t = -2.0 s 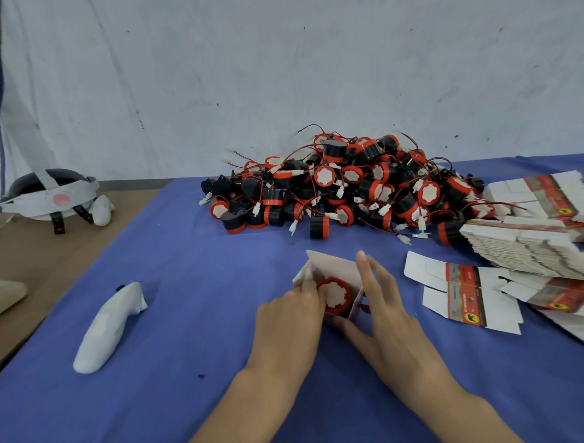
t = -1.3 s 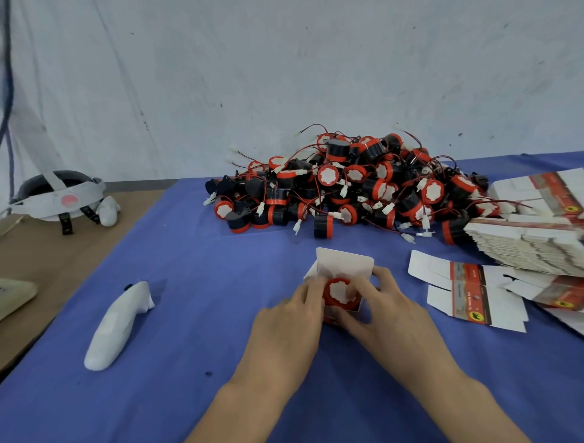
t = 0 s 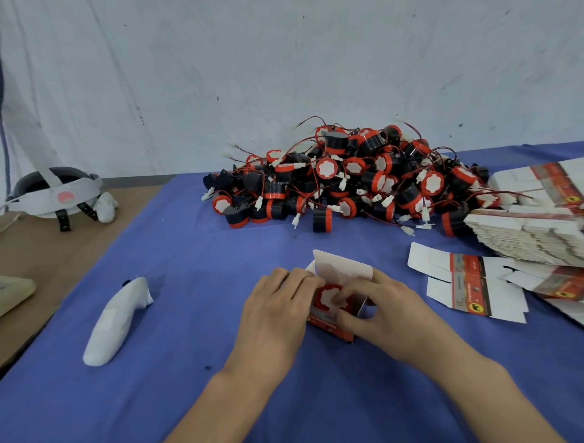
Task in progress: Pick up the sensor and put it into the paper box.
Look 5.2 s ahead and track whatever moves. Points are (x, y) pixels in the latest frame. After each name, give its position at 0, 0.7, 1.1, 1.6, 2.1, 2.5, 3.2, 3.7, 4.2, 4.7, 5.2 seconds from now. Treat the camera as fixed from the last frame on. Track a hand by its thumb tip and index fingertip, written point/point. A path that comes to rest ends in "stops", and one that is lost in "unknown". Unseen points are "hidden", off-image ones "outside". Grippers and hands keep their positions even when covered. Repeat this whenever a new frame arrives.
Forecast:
left hand: (289, 311)/(316, 287) (281, 326)/(313, 284) (283, 327)/(321, 289) (306, 308)/(323, 280) (299, 300)/(310, 274) (300, 304)/(316, 282) (308, 308)/(324, 295) (312, 310)/(325, 303) (316, 311)/(327, 299) (332, 314)/(323, 278) (329, 321)/(322, 289)
right hand: (335, 316)/(334, 304) (334, 315)/(342, 312) (334, 313)/(340, 305) (336, 315)/(343, 307) (348, 305)/(340, 262) (345, 310)/(341, 261) (352, 316)/(355, 270) (354, 315)/(352, 280) (348, 328)/(337, 307) (348, 324)/(336, 308) (345, 323)/(345, 324)

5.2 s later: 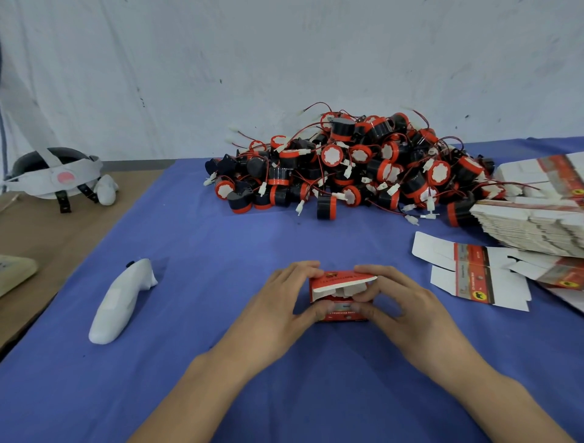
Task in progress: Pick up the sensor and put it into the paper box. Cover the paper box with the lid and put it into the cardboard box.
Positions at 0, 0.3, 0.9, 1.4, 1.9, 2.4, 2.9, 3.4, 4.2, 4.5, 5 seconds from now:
red and white paper box: (341, 296) (343, 295) (353, 294) (344, 297) stops
left hand: (335, 304)/(329, 273) (328, 307)/(333, 279) (340, 289)/(342, 283) (331, 304)/(336, 279) (338, 311)/(340, 287) (333, 302)/(344, 286) (331, 314)/(345, 290) (336, 315)/(342, 280) (334, 302)/(341, 276) (327, 297)/(340, 271) (327, 300)/(339, 275)
right hand: (351, 308)/(351, 308) (353, 311)/(366, 292) (340, 319)/(337, 286) (351, 321)/(347, 275) (349, 313)/(348, 294) (356, 306)/(349, 294) (356, 315)/(351, 290) (360, 312)/(350, 272) (359, 306)/(353, 280) (360, 301)/(351, 279) (365, 301)/(351, 275)

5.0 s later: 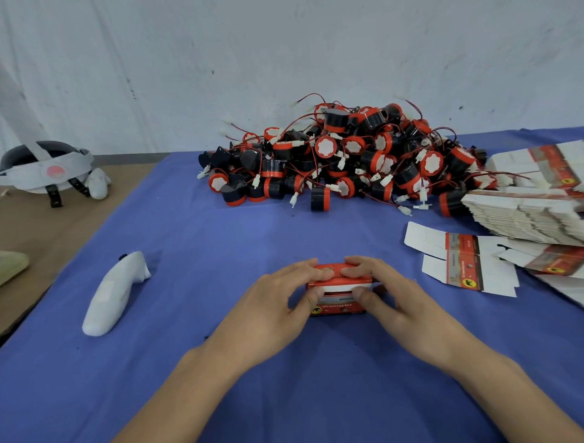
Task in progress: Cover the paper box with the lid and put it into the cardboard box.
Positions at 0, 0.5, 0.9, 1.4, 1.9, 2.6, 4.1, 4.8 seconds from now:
red and white paper box: (338, 289) (338, 289) (338, 289) (338, 289) (340, 288) (335, 286) (338, 278) (359, 280)
left hand: (320, 289)/(331, 264) (319, 291)/(334, 271) (318, 291)/(336, 275) (322, 295)/(334, 279) (327, 301)/(340, 286) (324, 281)/(326, 275) (344, 279)/(323, 242) (335, 271)/(338, 257)
right hand: (357, 289)/(343, 264) (359, 293)/(342, 274) (356, 295)/(352, 292) (358, 301)/(347, 295) (351, 302)/(349, 301) (349, 292)/(354, 287) (344, 276)/(340, 257) (381, 258)/(372, 248)

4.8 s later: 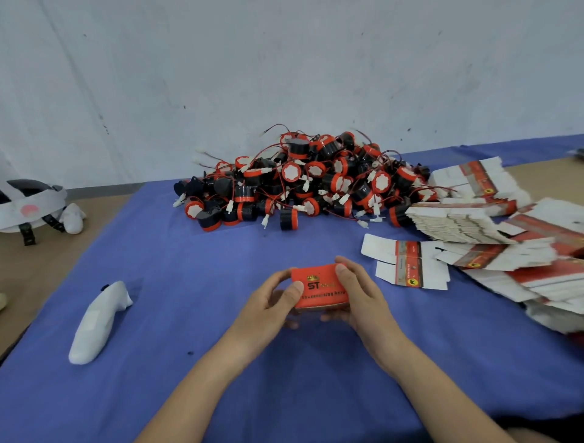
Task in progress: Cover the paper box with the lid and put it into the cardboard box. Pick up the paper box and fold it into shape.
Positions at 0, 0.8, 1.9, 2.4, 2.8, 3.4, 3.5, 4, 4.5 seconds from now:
red and white paper box: (408, 263) (408, 263) (408, 263) (408, 253) (381, 257) (315, 270) (310, 273) (308, 273) (309, 261)

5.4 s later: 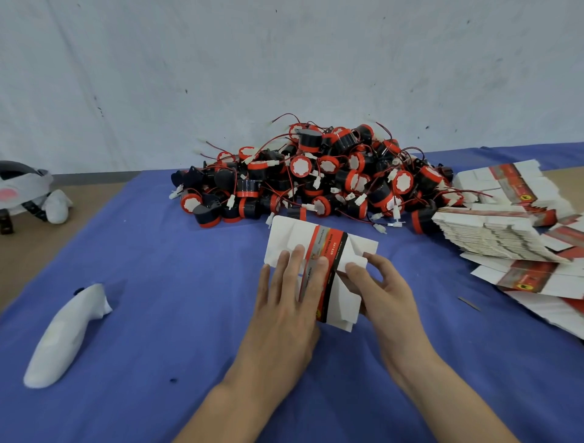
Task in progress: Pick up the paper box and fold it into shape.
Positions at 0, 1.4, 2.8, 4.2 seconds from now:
red and white paper box: (320, 271) (304, 276) (306, 311) (313, 297)
left hand: (300, 323)/(312, 259) (325, 307)/(292, 246) (327, 346)/(301, 264) (319, 289)/(287, 226)
right hand: (348, 267)/(351, 253) (351, 265)/(329, 265) (327, 286)/(320, 311) (331, 286)/(326, 224)

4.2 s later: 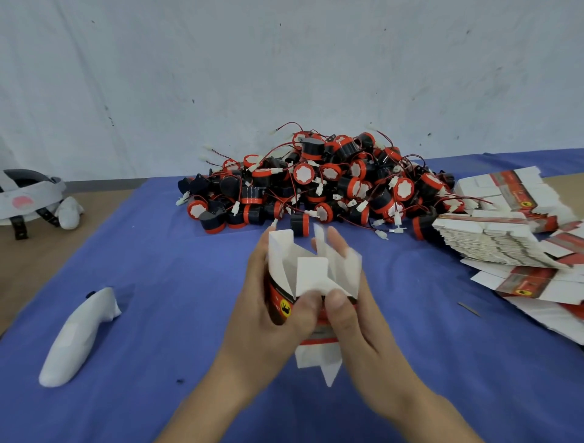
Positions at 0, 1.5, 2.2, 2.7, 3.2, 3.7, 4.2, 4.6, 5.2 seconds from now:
red and white paper box: (312, 300) (320, 312) (332, 317) (327, 323) (330, 317) (331, 323) (328, 317) (310, 299) (324, 296)
left hand: (319, 293)/(289, 233) (309, 293)/(322, 266) (321, 292)/(328, 275) (334, 311)/(337, 291) (326, 302)/(336, 279) (335, 308)/(340, 283) (317, 296)/(318, 269) (328, 323)/(347, 290) (329, 327)/(353, 309)
right hand: (330, 290)/(326, 231) (300, 327)/(309, 275) (331, 317)/(325, 281) (305, 339)/(318, 272) (316, 320)/(324, 262) (316, 334)/(323, 273) (322, 337)/(321, 270) (308, 346)/(315, 279) (329, 334)/(334, 296)

